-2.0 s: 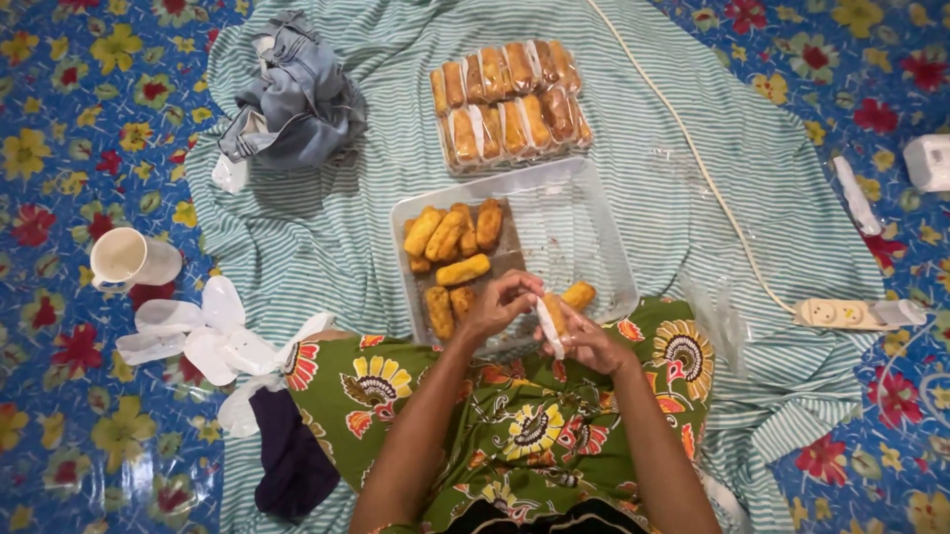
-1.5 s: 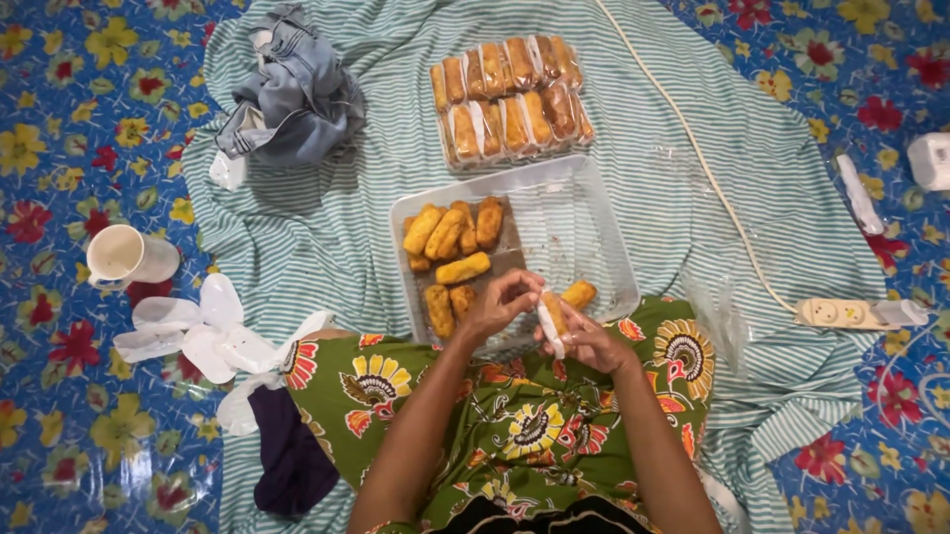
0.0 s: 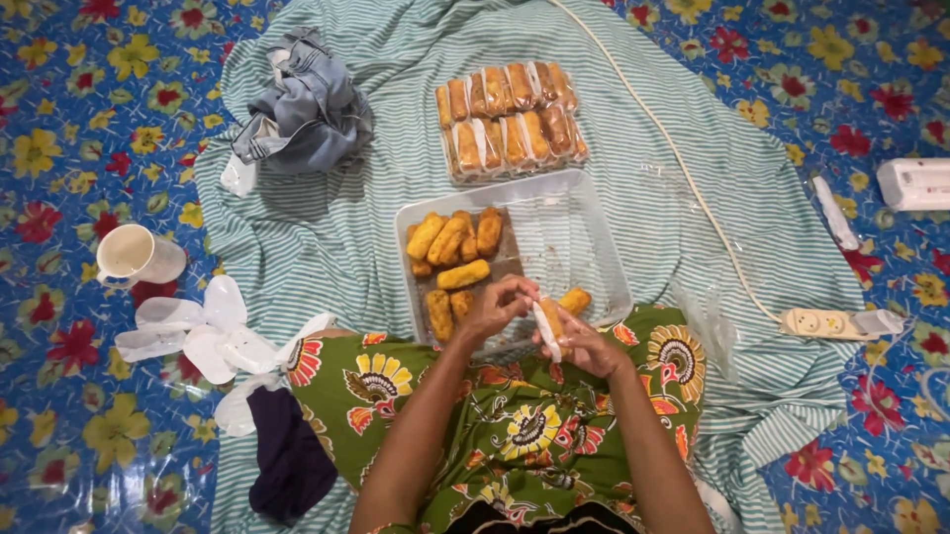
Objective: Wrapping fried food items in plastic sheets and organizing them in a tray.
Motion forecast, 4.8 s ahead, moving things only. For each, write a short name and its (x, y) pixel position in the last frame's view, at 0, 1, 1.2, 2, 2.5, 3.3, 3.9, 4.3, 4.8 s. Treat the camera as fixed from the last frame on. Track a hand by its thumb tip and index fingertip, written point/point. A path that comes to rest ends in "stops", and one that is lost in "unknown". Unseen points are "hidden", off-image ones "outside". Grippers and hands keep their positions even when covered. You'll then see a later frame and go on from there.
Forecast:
left hand: (532, 301)/(535, 297) (535, 297)/(539, 292) (535, 298)/(538, 294) (535, 299)/(537, 297) (530, 288)/(531, 289) (521, 277)/(524, 275) (520, 279)/(522, 280) (522, 280)/(523, 271) (536, 289)/(539, 276)

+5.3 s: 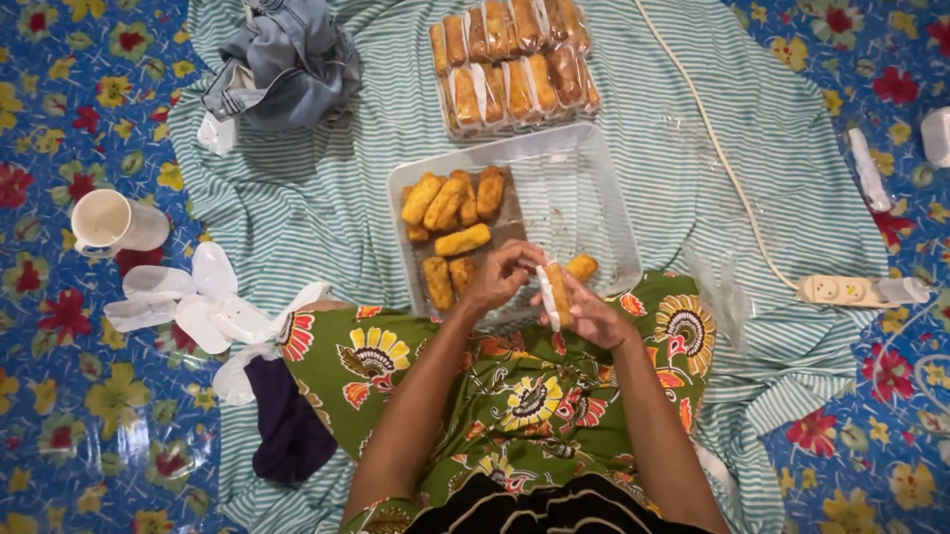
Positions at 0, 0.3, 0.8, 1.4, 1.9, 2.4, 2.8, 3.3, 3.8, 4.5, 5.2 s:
plastic-wrapped fried roll: (554, 295) (553, 297) (569, 269) (568, 256) stops
left hand: (526, 272)/(543, 262) (524, 276)/(545, 263) (530, 253)/(528, 251) (530, 254)/(531, 241) (532, 266)/(534, 258) (523, 303)/(519, 305) (524, 304)/(518, 302) (525, 299)/(520, 299) stops
right hand: (573, 312)/(546, 266) (572, 313)/(543, 267) (584, 266)/(569, 240) (575, 256)/(576, 228) (583, 263)/(581, 238) stops

